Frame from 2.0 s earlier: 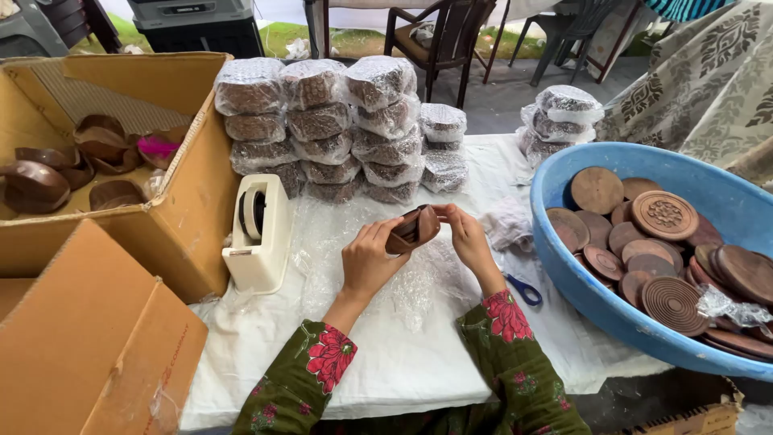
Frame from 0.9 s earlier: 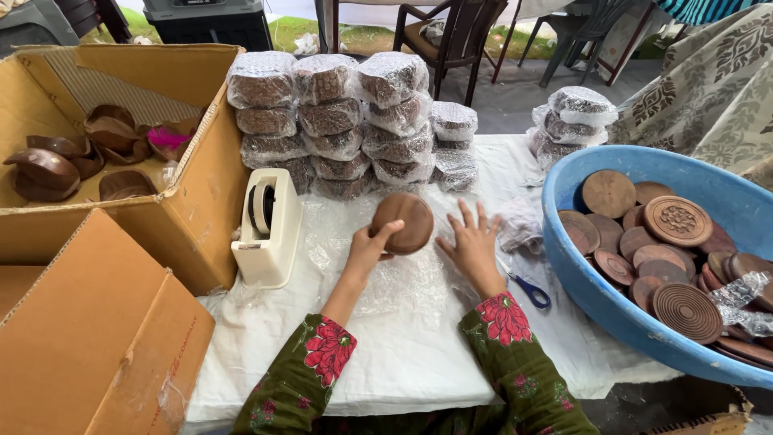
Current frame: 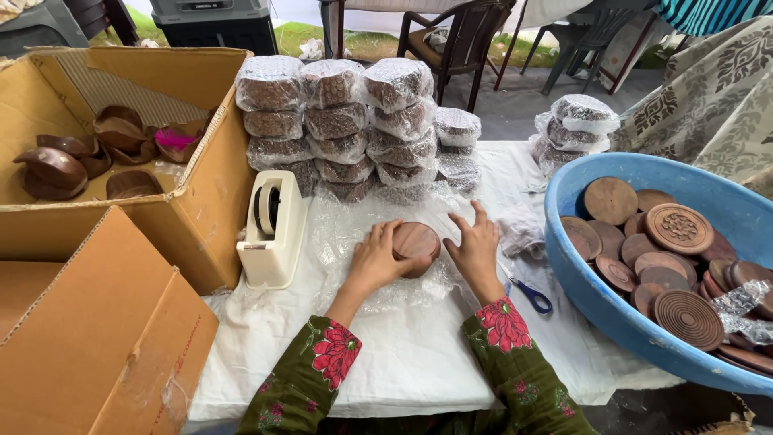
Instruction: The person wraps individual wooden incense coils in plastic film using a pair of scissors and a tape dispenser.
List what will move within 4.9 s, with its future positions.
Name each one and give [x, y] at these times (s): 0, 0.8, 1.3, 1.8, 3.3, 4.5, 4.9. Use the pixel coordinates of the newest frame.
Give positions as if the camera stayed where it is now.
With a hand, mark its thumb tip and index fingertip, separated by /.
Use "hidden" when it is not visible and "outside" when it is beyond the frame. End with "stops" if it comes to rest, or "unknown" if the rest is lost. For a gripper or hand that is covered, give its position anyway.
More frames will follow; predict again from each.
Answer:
round wooden coaster set in holder: [415, 247] [416, 248] [429, 235] stops
left hand: [427, 265]/[395, 219] [418, 283]/[388, 221] [401, 291]/[371, 243] [376, 359]/[359, 305] [334, 268]/[323, 265] [320, 248]/[313, 226] [308, 237]/[299, 215]
right hand: [446, 242]/[451, 214] [434, 230]/[434, 222] [435, 235]/[437, 223] [441, 304]/[451, 246] [355, 289]/[347, 267] stops

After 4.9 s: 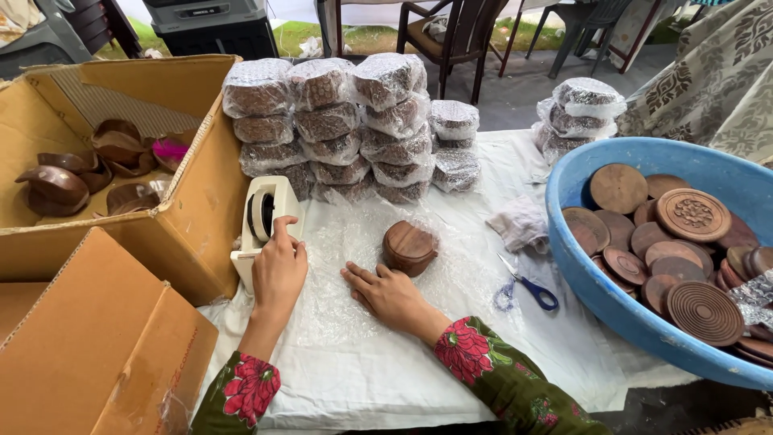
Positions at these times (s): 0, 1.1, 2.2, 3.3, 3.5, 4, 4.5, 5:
blue-handled scissors: [518, 279] [518, 279] [518, 279] [523, 314] [533, 321] [533, 325] [514, 351] [446, 394]
left hand: [302, 244]/[290, 221] [394, 265]/[387, 239] [421, 323]/[405, 268] [408, 379]/[409, 330] [403, 378]/[403, 328] [385, 372]/[379, 366] [376, 380]/[385, 369] [374, 377]/[389, 352]
right hand: [353, 296]/[345, 270] [457, 243]/[460, 230] [503, 245]/[498, 225] [533, 343]/[544, 315] [548, 352]/[550, 322] [554, 355]/[575, 334] [543, 379]/[554, 363] [472, 433]/[457, 430]

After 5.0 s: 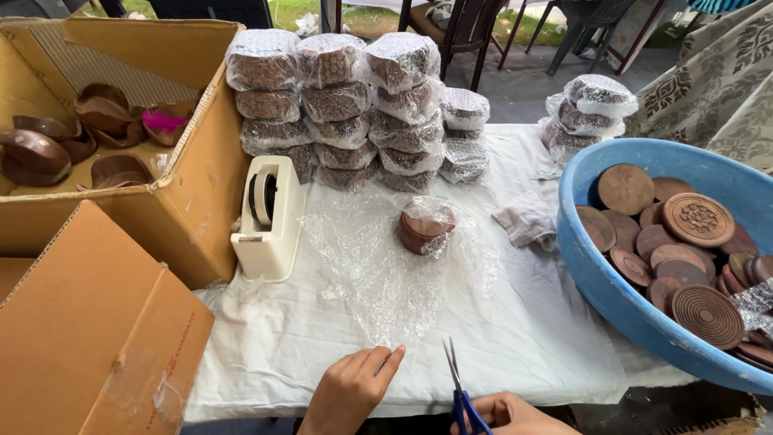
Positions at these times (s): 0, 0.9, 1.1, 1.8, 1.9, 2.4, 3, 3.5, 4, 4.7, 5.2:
blue-handled scissors: [460, 394] [429, 375] [427, 371] [419, 363] [417, 358] [410, 355] [407, 343] [408, 347] [403, 331] [397, 320] [391, 307]
left hand: [379, 372]/[397, 348] [387, 373]/[396, 355] [386, 373]/[396, 354] [382, 365]/[391, 349] [384, 366]/[392, 348] [381, 361]/[389, 343] [381, 356]/[388, 340] [369, 346]/[381, 325] stops
right hand: [474, 432]/[457, 428] [436, 389]/[443, 416] [435, 386]/[445, 412] [427, 375]/[434, 406] [425, 370]/[430, 403] [415, 371]/[428, 397] [414, 347]/[418, 384] [408, 360]/[421, 384] [407, 335]/[413, 374] [399, 321]/[405, 364] [394, 311]/[401, 351]

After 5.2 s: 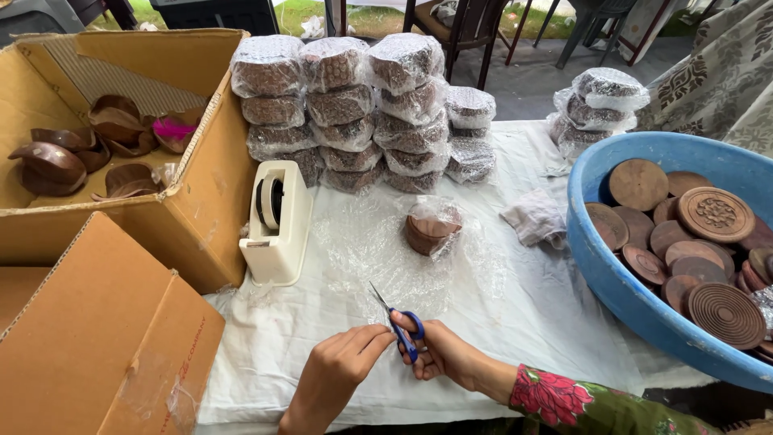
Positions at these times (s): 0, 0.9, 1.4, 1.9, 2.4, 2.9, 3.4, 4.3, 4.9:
blue-handled scissors: [390, 312] [383, 301] [383, 293] [384, 298] [377, 291] [370, 283] [369, 278] [365, 267] [359, 261]
left hand: [374, 352]/[385, 332] [372, 352]/[383, 334] [367, 339]/[374, 302] [341, 286]/[350, 276] [347, 290]/[358, 278] [345, 290]/[357, 276] [346, 288]/[355, 276] [341, 291]/[351, 282] [340, 295]/[352, 282]
right hand: [399, 312]/[407, 352] [388, 304]/[401, 333] [391, 295]/[394, 325] [391, 298]/[398, 335] [383, 289]/[394, 323] [378, 281]/[385, 318] [375, 280]/[384, 314] [370, 267]/[383, 301] [362, 261]/[374, 294]

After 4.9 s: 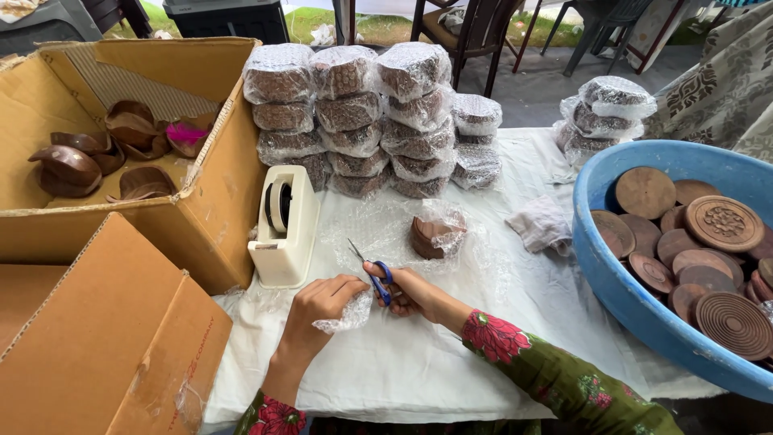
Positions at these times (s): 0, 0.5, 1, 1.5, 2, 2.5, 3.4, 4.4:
blue-handled scissors: [367, 263] [364, 258] [359, 254] [352, 248] [347, 243] [343, 246] [417, 327] [440, 329]
narrow bubble wrap strip: [348, 314] [347, 322] [358, 313] [360, 315] [364, 319] [359, 314] [301, 269] [265, 293]
left hand: [349, 296]/[361, 284] [350, 296]/[361, 287] [356, 296]/[361, 289] [356, 296]/[361, 292] [362, 301]/[366, 296] [363, 312]/[371, 305] [317, 273]/[294, 286] [263, 306]/[261, 307]
right hand: [370, 263]/[381, 296] [367, 259]/[381, 291] [362, 257]/[378, 281] [351, 249]/[372, 276] [348, 243]/[377, 265] [343, 246]/[372, 267] [440, 345]/[442, 327] [462, 349]/[466, 330]

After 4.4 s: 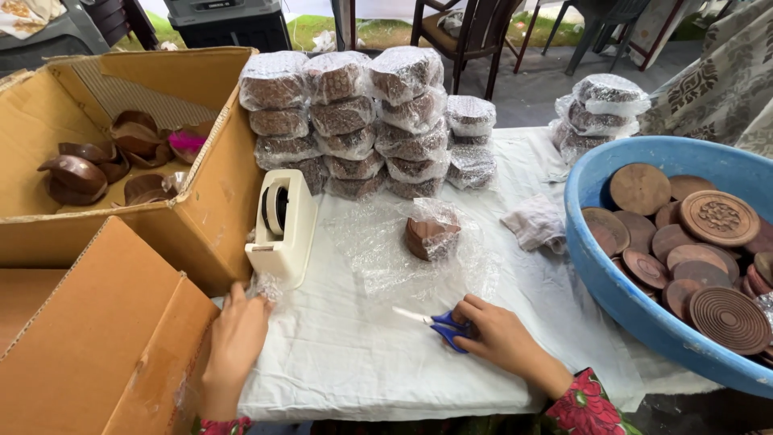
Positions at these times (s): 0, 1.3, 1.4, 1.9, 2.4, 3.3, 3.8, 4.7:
blue-handled scissors: [434, 321] [493, 187] [488, 182] [489, 179] [528, 219] [470, 201] [459, 182] [508, 167]
left hand: [262, 302]/[259, 303] [402, 304]/[404, 306] [423, 315]/[423, 316] [487, 312]/[470, 293] [414, 213]/[407, 202] [416, 150]/[413, 139] [421, 148]/[420, 139] [422, 179]/[419, 172]
right hand: [456, 341]/[460, 322] [490, 201]/[509, 177] [493, 198]/[505, 170] [474, 193]/[509, 162] [512, 247]/[544, 221] [487, 233]/[503, 199] [469, 214]/[489, 175] [527, 181]/[539, 164]

